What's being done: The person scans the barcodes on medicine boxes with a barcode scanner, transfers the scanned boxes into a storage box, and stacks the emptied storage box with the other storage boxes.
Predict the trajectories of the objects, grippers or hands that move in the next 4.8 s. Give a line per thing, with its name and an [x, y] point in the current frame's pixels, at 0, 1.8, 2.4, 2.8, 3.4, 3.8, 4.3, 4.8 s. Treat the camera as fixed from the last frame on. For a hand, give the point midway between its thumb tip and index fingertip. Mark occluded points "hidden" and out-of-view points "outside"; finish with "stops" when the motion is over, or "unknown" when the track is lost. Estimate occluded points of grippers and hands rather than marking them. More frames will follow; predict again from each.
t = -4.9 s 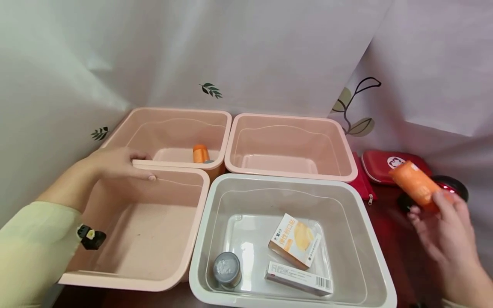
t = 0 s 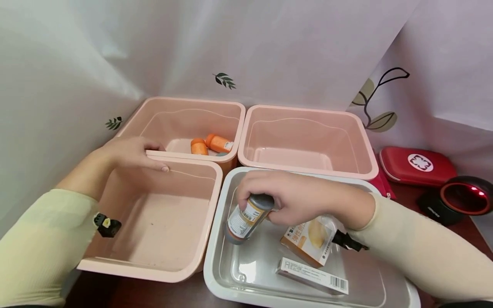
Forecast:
white and orange bottle with gray cap: [249, 217] hidden hidden [442, 216] [444, 210] [439, 213] [434, 208] [428, 204]

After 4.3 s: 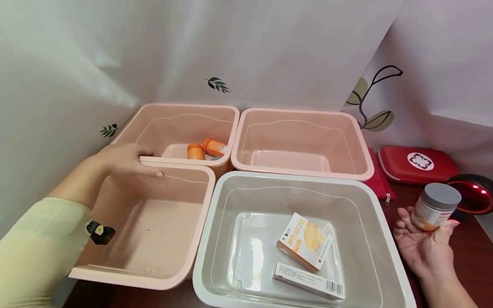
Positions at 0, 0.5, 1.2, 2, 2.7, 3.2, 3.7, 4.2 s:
white and orange bottle with gray cap: [434, 208] [428, 204] [428, 200] [474, 194] [456, 192] [465, 193] [419, 195] hidden
right hand: [438, 217] [436, 215] [438, 212] [463, 204] [448, 204] [453, 204] [432, 206] unknown

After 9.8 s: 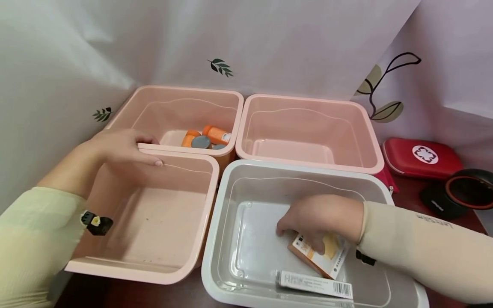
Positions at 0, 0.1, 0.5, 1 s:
right hand: [304, 247] [307, 251] [297, 256] unknown

